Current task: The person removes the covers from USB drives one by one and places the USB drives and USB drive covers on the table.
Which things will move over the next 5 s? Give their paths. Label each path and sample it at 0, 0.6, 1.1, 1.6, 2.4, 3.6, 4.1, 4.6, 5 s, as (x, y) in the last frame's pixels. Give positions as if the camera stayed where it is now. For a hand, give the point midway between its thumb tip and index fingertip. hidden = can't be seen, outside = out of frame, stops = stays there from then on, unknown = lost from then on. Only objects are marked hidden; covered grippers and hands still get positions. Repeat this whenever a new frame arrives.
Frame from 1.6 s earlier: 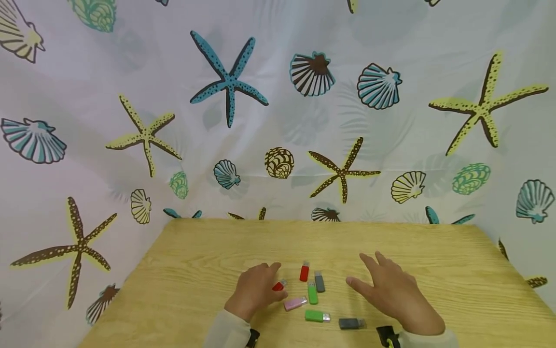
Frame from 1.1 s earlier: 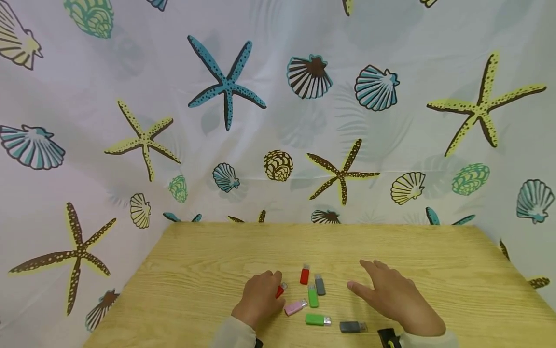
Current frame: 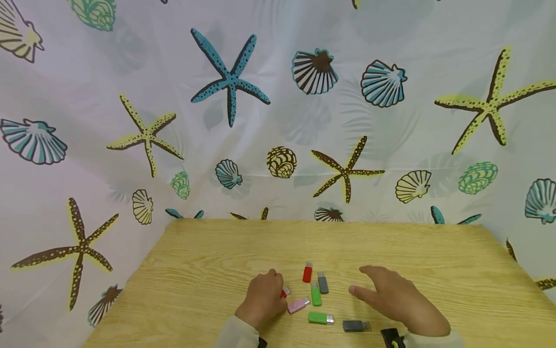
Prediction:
red USB drive: (284, 293) (281, 295) (289, 293) (301, 300) (312, 300) stops
clear USB cap: (288, 290) (287, 293) (298, 291) (314, 298) (324, 298) (327, 302) stops
left hand: (281, 290) (282, 293) (291, 291) (305, 294) (316, 296) (322, 296) stops
right hand: (350, 274) (341, 282) (335, 289) (317, 293) (320, 297) (324, 301) (322, 299) (322, 294) (326, 298)

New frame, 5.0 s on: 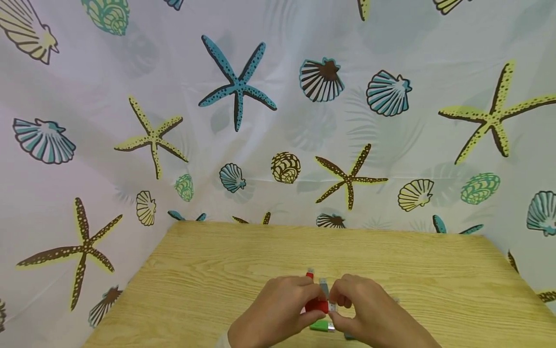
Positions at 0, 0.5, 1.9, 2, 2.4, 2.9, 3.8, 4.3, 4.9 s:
red USB drive: (318, 306) (304, 297) (235, 280) (232, 281) (232, 286) (231, 286) hidden hidden (228, 292)
clear USB cap: (333, 307) (349, 295) (477, 309) (476, 311) hidden hidden hidden hidden hidden
left hand: (325, 304) (312, 297) (239, 279) (236, 279) (231, 284) (231, 284) (236, 276) (257, 271) (286, 285)
right hand: (330, 304) (344, 289) (462, 303) (463, 306) (458, 313) (456, 317) (455, 312) (432, 296) (396, 293)

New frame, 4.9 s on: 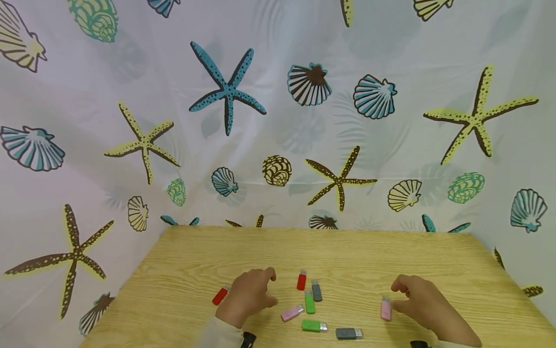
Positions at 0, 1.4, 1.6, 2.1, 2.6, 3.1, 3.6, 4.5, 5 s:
pink USB drive: (291, 313) (294, 312) (294, 312) (295, 308) (304, 311) (314, 326) (318, 333) stops
clear USB cap: (300, 308) (301, 309) (299, 310) (302, 307) (312, 310) (325, 326) (331, 331) stops
left hand: (278, 287) (295, 304) (294, 305) (296, 302) (305, 307) (311, 319) (315, 324) (318, 324) (319, 325)
right hand: (385, 291) (350, 300) (350, 301) (347, 302) (340, 306) (326, 320) (325, 329) stops

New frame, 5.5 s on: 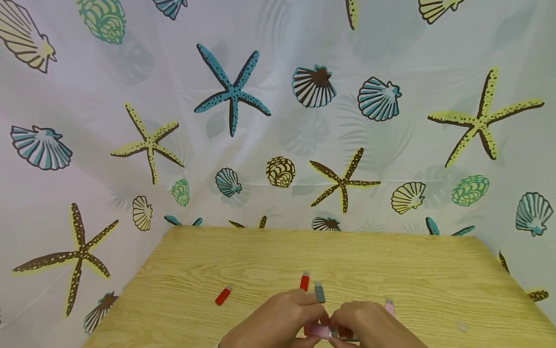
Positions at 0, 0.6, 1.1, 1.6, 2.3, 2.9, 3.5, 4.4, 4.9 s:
pink USB drive: (319, 332) (319, 329) (318, 325) (319, 327) (306, 315) (280, 295) (247, 282) (236, 287) (233, 289)
clear USB cap: (334, 333) (333, 331) (331, 325) (335, 327) (358, 313) (383, 298) (414, 284) hidden hidden
left hand: (324, 326) (324, 322) (323, 321) (323, 321) (309, 313) (282, 289) (252, 280) (236, 286) (233, 287)
right hand: (329, 329) (330, 326) (326, 319) (327, 322) (352, 310) (376, 293) (405, 282) (438, 289) unknown

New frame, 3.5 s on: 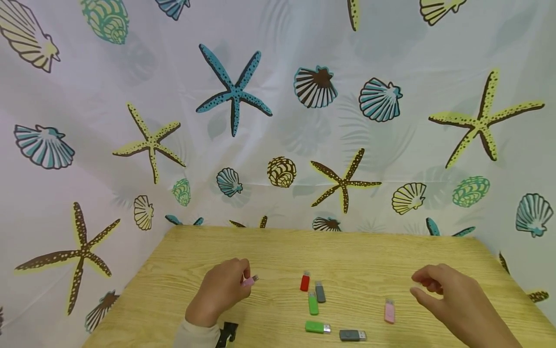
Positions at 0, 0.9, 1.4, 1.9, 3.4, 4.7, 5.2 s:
pink USB drive: (248, 281) (237, 286) (234, 289) (233, 293) hidden hidden hidden
clear USB cap: (414, 284) hidden hidden hidden hidden hidden (454, 315)
left hand: (253, 279) (237, 285) (234, 286) (235, 290) (236, 290) (268, 291) (273, 294)
right hand: (406, 282) (438, 289) unknown

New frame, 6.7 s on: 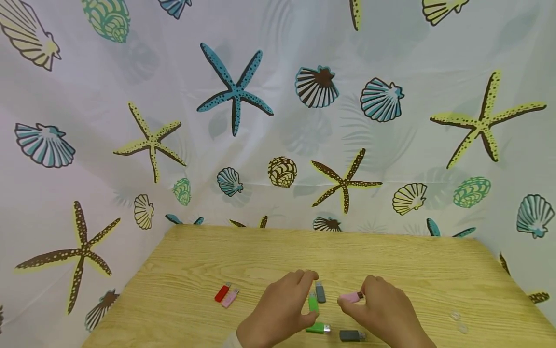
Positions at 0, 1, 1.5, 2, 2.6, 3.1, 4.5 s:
pink USB drive: (350, 298) (335, 306) (328, 300) (327, 306) (326, 308) (326, 313) (325, 313)
left hand: (317, 290) (331, 301) (330, 296) (329, 301) (330, 305) (329, 310) (331, 310)
right hand: (348, 294) (335, 300) (333, 297) (332, 305) (330, 306) (330, 310) (335, 310)

